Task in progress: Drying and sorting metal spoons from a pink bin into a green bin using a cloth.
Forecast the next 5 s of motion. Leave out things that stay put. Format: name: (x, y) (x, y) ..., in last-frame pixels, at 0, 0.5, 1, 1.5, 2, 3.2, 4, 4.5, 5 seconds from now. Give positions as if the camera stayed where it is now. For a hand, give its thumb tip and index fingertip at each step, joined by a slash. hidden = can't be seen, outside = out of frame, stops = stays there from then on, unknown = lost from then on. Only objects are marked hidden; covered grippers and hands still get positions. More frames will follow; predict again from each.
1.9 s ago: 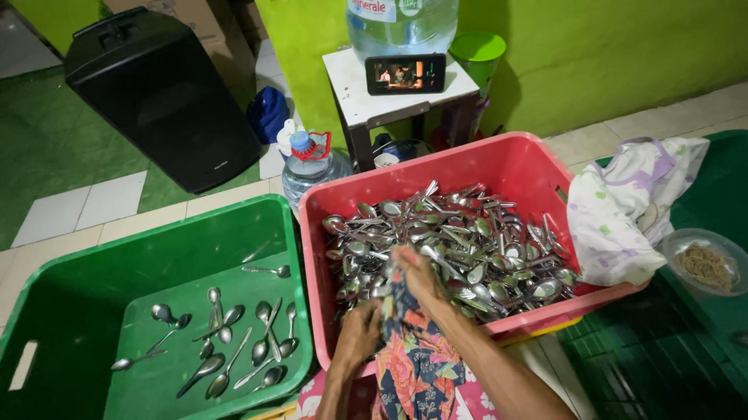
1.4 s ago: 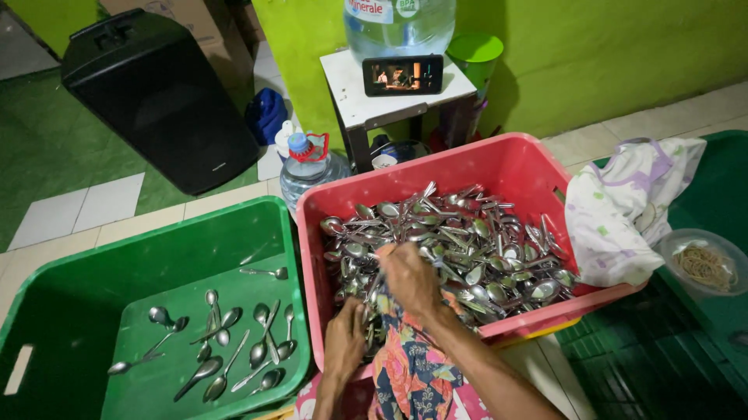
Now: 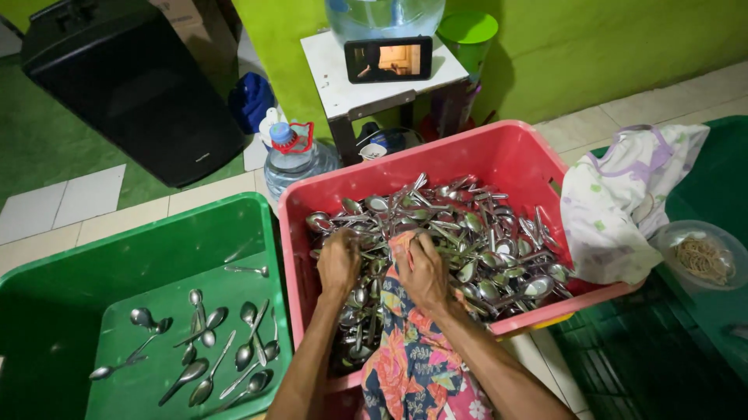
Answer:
floral cloth: (407, 344) (415, 324) (409, 332) (408, 351) (413, 373) (411, 366) (410, 364) (411, 345) (411, 358)
metal spoon: hidden hidden hidden (349, 242) (379, 257) (378, 271) (369, 266) (373, 264) (382, 271)
left hand: (357, 243)/(354, 238) (363, 207)/(362, 206) (343, 198)/(341, 193) (330, 269)/(334, 269) (357, 292)/(369, 297) (373, 299)/(378, 300) (360, 297)/(368, 302) (359, 299)/(370, 304) (376, 298)/(369, 298)
right hand: (398, 246)/(408, 252) (394, 249)/(401, 253) (393, 249)/(404, 250) (394, 247)/(407, 250) (382, 271)/(385, 266) (390, 258)/(393, 255) (392, 260)/(396, 257) (408, 238)/(414, 238) (391, 260)/(403, 270)

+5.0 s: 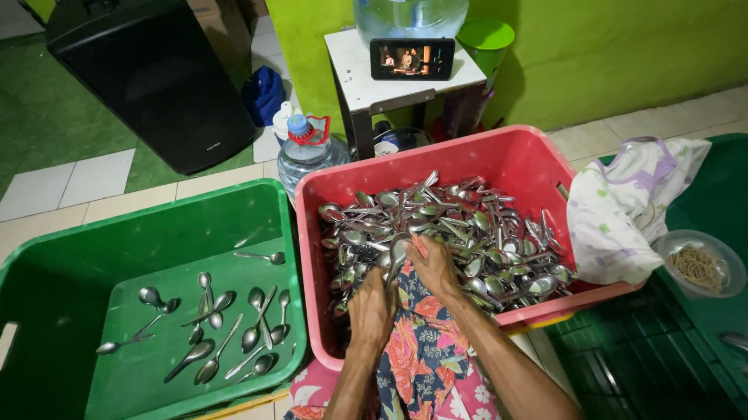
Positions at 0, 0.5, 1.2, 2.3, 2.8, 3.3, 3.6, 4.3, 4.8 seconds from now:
floral cloth: (421, 341) (422, 357) (422, 341) (421, 338) (421, 354) (415, 343) (417, 356) (419, 334) (417, 356)
metal spoon: (397, 257) (395, 258) (391, 261) (403, 245) (381, 249) (362, 250) (366, 255) (374, 267) (371, 273)
left hand: (391, 281)/(384, 280) (376, 277)/(382, 277) (387, 279)/(391, 283) (399, 287)/(397, 283) (375, 269)/(371, 225) (354, 273)/(360, 264) (364, 271)/(376, 274) (361, 282)/(373, 285) (374, 286)/(368, 269)
right hand: (406, 247)/(416, 257) (385, 258)/(376, 257) (409, 239)/(405, 242) (404, 244)/(416, 261) (391, 261)/(397, 262) (392, 251)/(397, 248) (381, 264)/(385, 262) (415, 236)/(416, 234) (377, 263)/(380, 268)

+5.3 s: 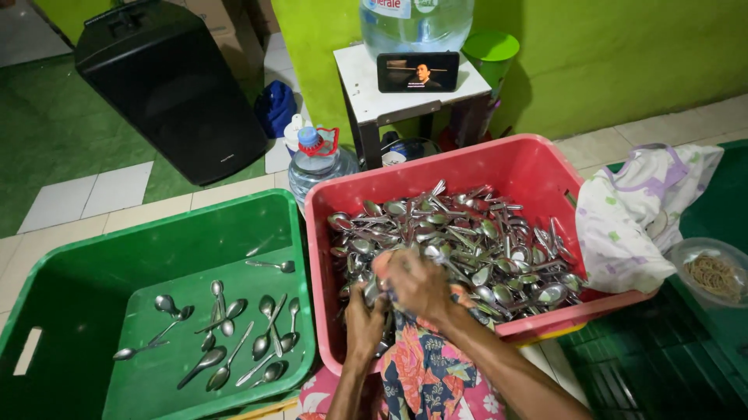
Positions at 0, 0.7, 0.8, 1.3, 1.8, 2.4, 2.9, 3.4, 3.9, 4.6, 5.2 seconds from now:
floral cloth: (425, 359) (426, 340) (427, 338) (424, 351) (423, 364) (423, 375) (421, 369) (424, 369) (419, 365) (421, 358) (422, 367)
metal spoon: (373, 291) (385, 282) (385, 282) (369, 277) (362, 281) (374, 280) (385, 303) (359, 279) (357, 295) (375, 299) (391, 303)
left hand: (382, 300)/(374, 284) (391, 305)/(391, 290) (388, 303)/(387, 283) (367, 281)/(360, 277) (357, 278)/(361, 265) (364, 268)/(379, 267) (376, 273)/(384, 254) (350, 272)/(359, 256) (356, 274)/(360, 263) (369, 274)/(385, 268) (369, 272)/(377, 255)
right hand: (387, 266)/(391, 265) (405, 254)/(399, 250) (408, 255)/(402, 247) (400, 277)/(392, 271) (393, 272)/(393, 277) (378, 282)/(377, 280) (386, 266)/(391, 267) (375, 308)/(375, 310) (382, 281)/(384, 282) (378, 283)/(389, 262) (383, 277)/(387, 273)

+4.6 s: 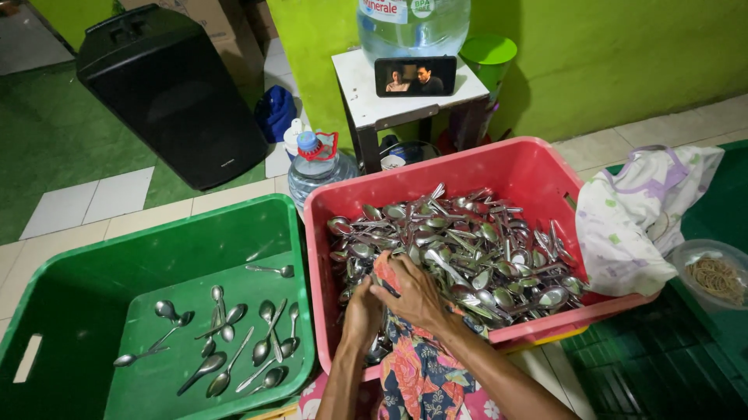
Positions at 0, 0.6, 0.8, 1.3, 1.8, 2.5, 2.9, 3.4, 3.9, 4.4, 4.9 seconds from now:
floral cloth: (421, 362) (423, 370) (424, 369) (421, 374) (419, 351) (422, 346) (420, 342) (425, 321) (426, 323) (427, 341) (424, 345)
metal spoon: (376, 303) (392, 307) (381, 299) (355, 280) (356, 280) (247, 284) (277, 281) stops
metal spoon: hidden hidden hidden hidden hidden hidden hidden hidden hidden (362, 265) (406, 262)
left hand: (368, 278)/(385, 272) (369, 276)/(377, 259) (356, 275)/(369, 261) (341, 264)/(352, 257) (336, 263)/(336, 271) (216, 304)/(231, 295) (349, 257)/(347, 249) (388, 223)/(396, 211) (378, 208)/(381, 197) (350, 254)/(347, 261) (388, 295)/(395, 299)
right hand: (378, 286)/(388, 265) (382, 281)/(386, 276) (378, 285)/(383, 283) (377, 304)/(373, 295) (380, 273)/(403, 270) (415, 252)/(443, 237) (419, 247)/(428, 238) (410, 254)/(422, 240) (412, 258)/(424, 236) (421, 252)/(429, 247) (426, 246)/(422, 252)

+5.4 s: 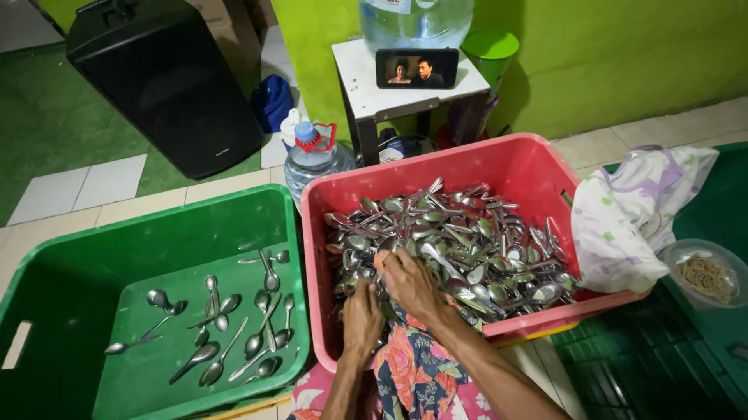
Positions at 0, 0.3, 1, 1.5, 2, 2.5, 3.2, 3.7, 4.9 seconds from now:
floral cloth: (415, 362) (416, 354) (419, 330) (418, 355) (418, 333) (417, 332) (420, 348) (413, 359) (414, 337)
metal spoon: (392, 265) (387, 270) (376, 283) (377, 286) (385, 256) (379, 258) (400, 283) (415, 296) (372, 266)
left hand: (372, 286)/(376, 289) (380, 285)/(384, 295) (364, 282)/(371, 285) (370, 284)/(372, 287) (374, 286)/(377, 286) (370, 287)/(371, 287) (416, 311)/(402, 307) (375, 252)/(380, 258) (347, 290)/(355, 281)
right hand: (389, 265)/(386, 260) (404, 251)/(405, 248) (422, 234)/(424, 230) (384, 263)/(380, 258) (407, 241)/(404, 246) (420, 237)/(411, 243) (405, 244)/(403, 258) (385, 268)/(389, 284) (419, 240)/(412, 234)

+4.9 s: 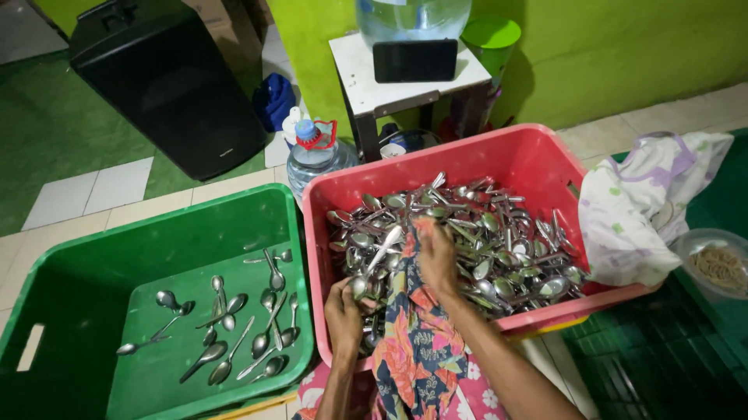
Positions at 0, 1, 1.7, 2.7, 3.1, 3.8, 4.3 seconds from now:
floral cloth: (418, 333) (421, 342) (416, 360) (415, 360) (417, 354) (419, 357) (420, 336)
metal spoon: (374, 262) (384, 298) hidden hidden (362, 245) (376, 255) (386, 262)
left hand: (350, 287)/(357, 278) (373, 300)/(384, 303) (374, 299)/(367, 283) (356, 264)/(381, 258) (361, 252)/(339, 236) (360, 285)/(366, 280) (381, 286)/(396, 299)
right hand: (421, 234)/(414, 229) (403, 242)/(400, 238) (376, 279)/(370, 273) (388, 288)/(383, 264) (391, 285)/(386, 275) (382, 268)/(390, 268) (427, 229)/(404, 232)

